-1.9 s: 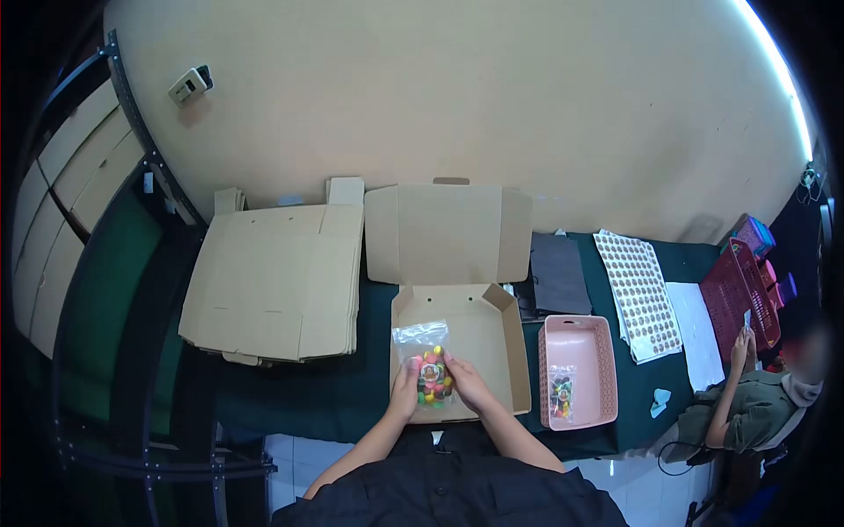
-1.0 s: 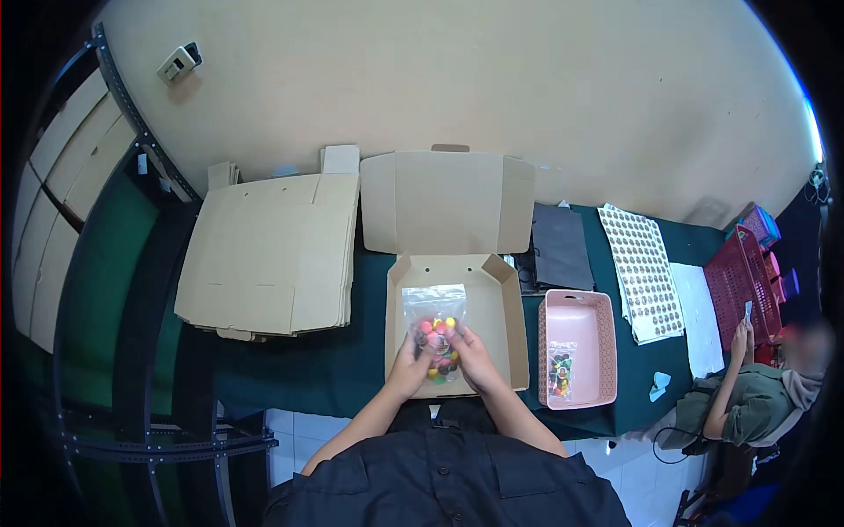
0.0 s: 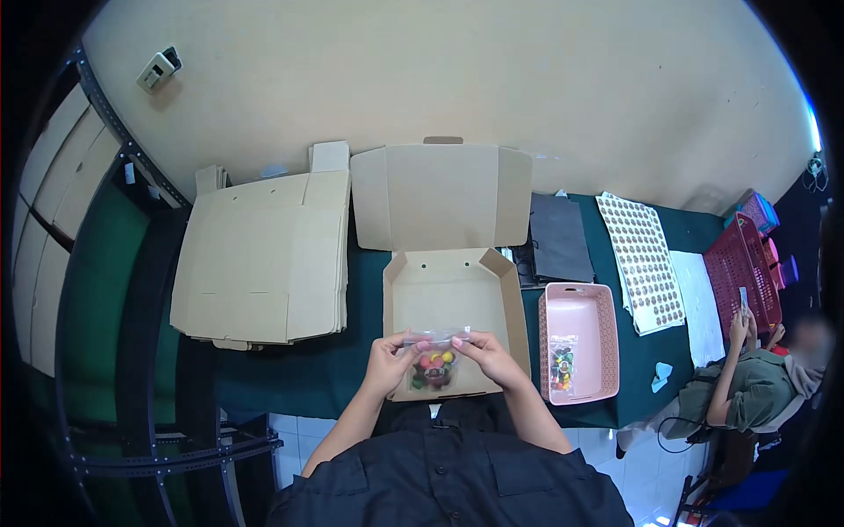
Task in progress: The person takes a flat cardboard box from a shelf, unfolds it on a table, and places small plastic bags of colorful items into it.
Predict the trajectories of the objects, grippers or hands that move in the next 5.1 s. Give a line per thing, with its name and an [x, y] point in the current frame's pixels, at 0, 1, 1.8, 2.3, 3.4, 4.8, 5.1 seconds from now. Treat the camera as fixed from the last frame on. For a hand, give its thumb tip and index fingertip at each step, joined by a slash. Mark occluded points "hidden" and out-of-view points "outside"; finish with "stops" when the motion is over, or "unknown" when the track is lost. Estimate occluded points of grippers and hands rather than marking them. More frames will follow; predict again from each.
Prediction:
clear zip bag of pink and yellow items: [434, 360] [439, 343] [448, 345] [434, 336] [412, 352] [399, 340] [399, 340]
clear zip bag of dark green and yellow items: [563, 362] [563, 362] [563, 362] [563, 362] [563, 362] [430, 339] [429, 340]
left hand: [425, 344]/[429, 340] [416, 339]/[433, 340] [423, 355]/[430, 353] [439, 355]/[432, 345] [420, 383]/[426, 365] [428, 338]/[426, 338] [422, 337]/[419, 338]
right hand: [457, 340]/[445, 341] [462, 330]/[450, 333] [469, 338]/[469, 364] [435, 371]/[446, 375] [454, 355]/[450, 354] [436, 340]/[435, 333] [431, 343]/[433, 339]

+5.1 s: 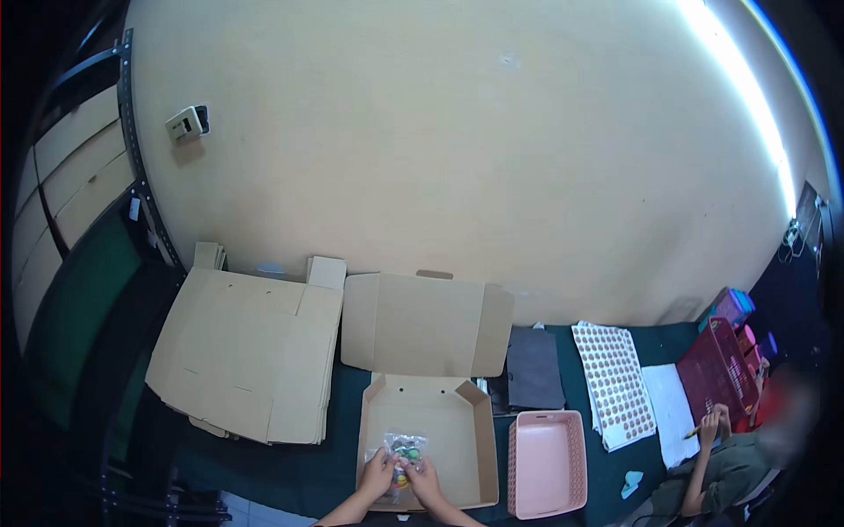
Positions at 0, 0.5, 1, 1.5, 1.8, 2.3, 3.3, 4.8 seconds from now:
left hand: [396, 456]/[392, 456] [395, 454]/[388, 457] [403, 459]/[400, 457] [398, 452]/[396, 454] [409, 463]/[403, 456] [409, 463]/[404, 454] [413, 472]/[402, 455] [411, 472]/[401, 458]

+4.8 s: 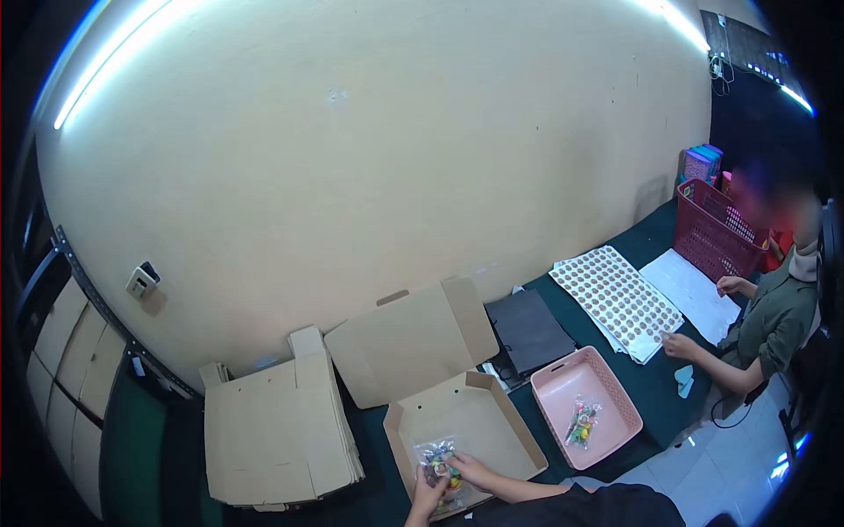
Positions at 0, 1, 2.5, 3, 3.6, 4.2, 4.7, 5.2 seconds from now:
clear zip bag of dark green and yellow items: [439, 468] [437, 465] [439, 441] [437, 457] [429, 455] [426, 473] [432, 460] [429, 458]
left hand: [447, 474]/[436, 465] [448, 477]/[430, 463] [411, 443]/[410, 431] [434, 452]/[436, 449] [400, 456]/[395, 440] [420, 453]/[430, 455] [453, 472]/[448, 456] [423, 456]/[433, 450]
right hand: [443, 459]/[438, 456] [439, 462]/[439, 459] [458, 422]/[445, 420] [444, 447]/[440, 438] [462, 431]/[447, 434] [434, 444]/[432, 444] [455, 425]/[440, 431] [444, 451]/[436, 446]

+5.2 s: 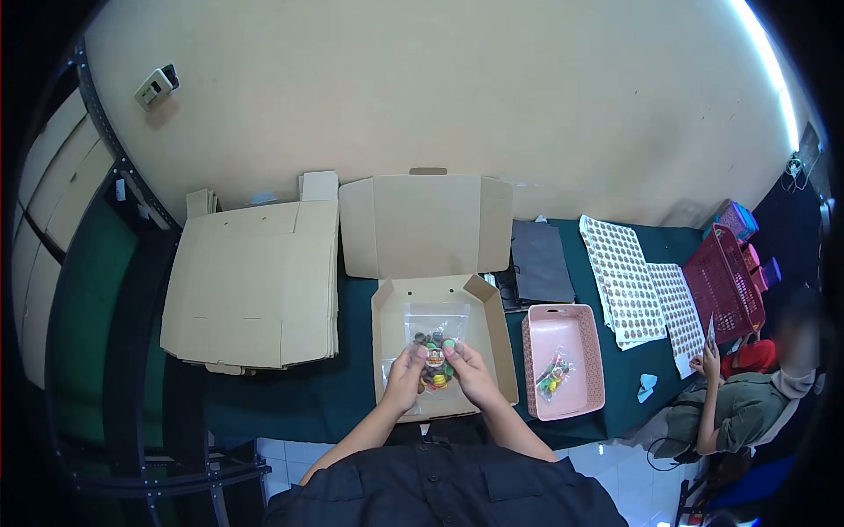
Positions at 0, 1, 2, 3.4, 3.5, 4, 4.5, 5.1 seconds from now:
clear zip bag of dark green and yellow items: [435, 353] [439, 387] [443, 382] [442, 392] [442, 392] hidden hidden hidden
clear zip bag of green, pink and yellow items: [554, 375] [554, 375] [554, 375] [516, 330] [469, 342] [441, 349] [443, 353] [440, 361]
left hand: [422, 349]/[429, 345] [415, 358]/[421, 360] [420, 406]/[404, 369] [438, 360]/[432, 334] [447, 357]/[442, 333] [439, 355]/[435, 341] [438, 359]/[434, 345] [434, 361]/[433, 349]
right hand: [446, 350]/[435, 342] [453, 352]/[439, 361] [457, 387]/[460, 387] [515, 337]/[514, 330] [469, 356]/[466, 345] [449, 356]/[440, 352] stops

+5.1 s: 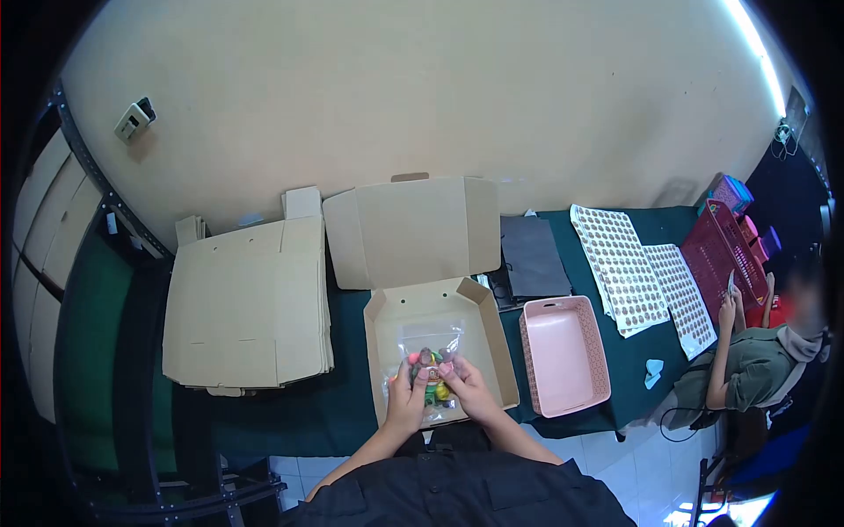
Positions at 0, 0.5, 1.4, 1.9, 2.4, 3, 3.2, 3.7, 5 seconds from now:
clear zip bag of green, pink and yellow items: [431, 369] [431, 367] [431, 369] [430, 371] [432, 375] [425, 374] [436, 377] [433, 387] [437, 390]
left hand: [426, 369]/[424, 357] [416, 369]/[422, 358] [440, 386]/[426, 365] [432, 384]/[423, 366] [439, 394]/[428, 371] [426, 386]/[416, 367] [441, 398]/[428, 372] [437, 391]/[428, 372] [432, 391]/[435, 385]
right hand: [444, 368]/[434, 358] [447, 366]/[438, 361] [444, 373]/[433, 370] [442, 372]/[431, 370] [439, 374]/[432, 369] [436, 378]/[426, 372] [446, 371]/[436, 372] [449, 371]/[444, 370] [444, 379]/[438, 380]

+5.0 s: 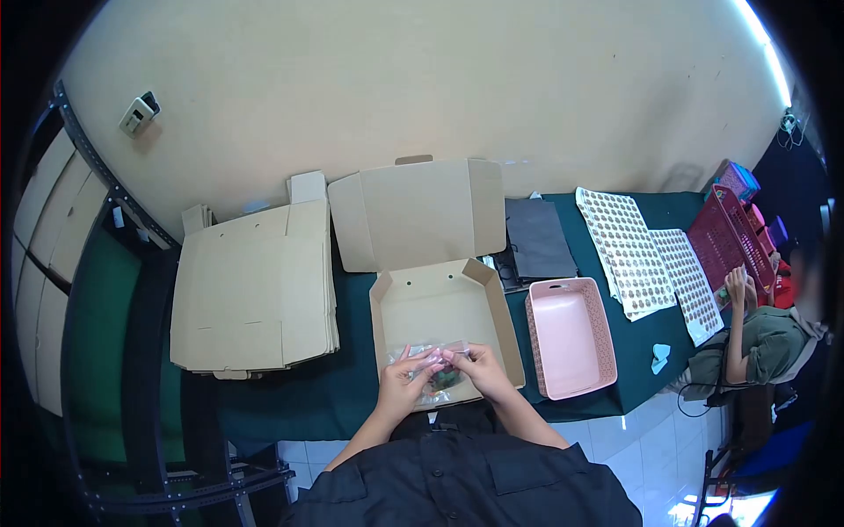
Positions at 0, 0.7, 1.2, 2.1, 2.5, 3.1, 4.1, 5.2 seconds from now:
clear zip bag of green, pink and yellow items: [440, 368] [438, 362] [454, 336] [448, 365] [447, 358] [455, 361] [443, 369] hidden
clear zip bag of green and red items: hidden hidden hidden hidden [566, 350] [566, 350] [566, 350] [439, 339]
left hand: [436, 369]/[439, 363] [423, 366]/[424, 361] [417, 349]/[418, 335] [426, 360]/[439, 343] [440, 360]/[441, 354] [457, 375]/[448, 351] [423, 380]/[396, 360] [437, 347]/[435, 335]
right hand: [448, 356]/[442, 358] [465, 354]/[452, 356] [468, 344]/[459, 338] [462, 347]/[451, 345] [457, 349]/[451, 338] [465, 344]/[456, 342] [532, 327]/[535, 321] [445, 339]/[442, 329]

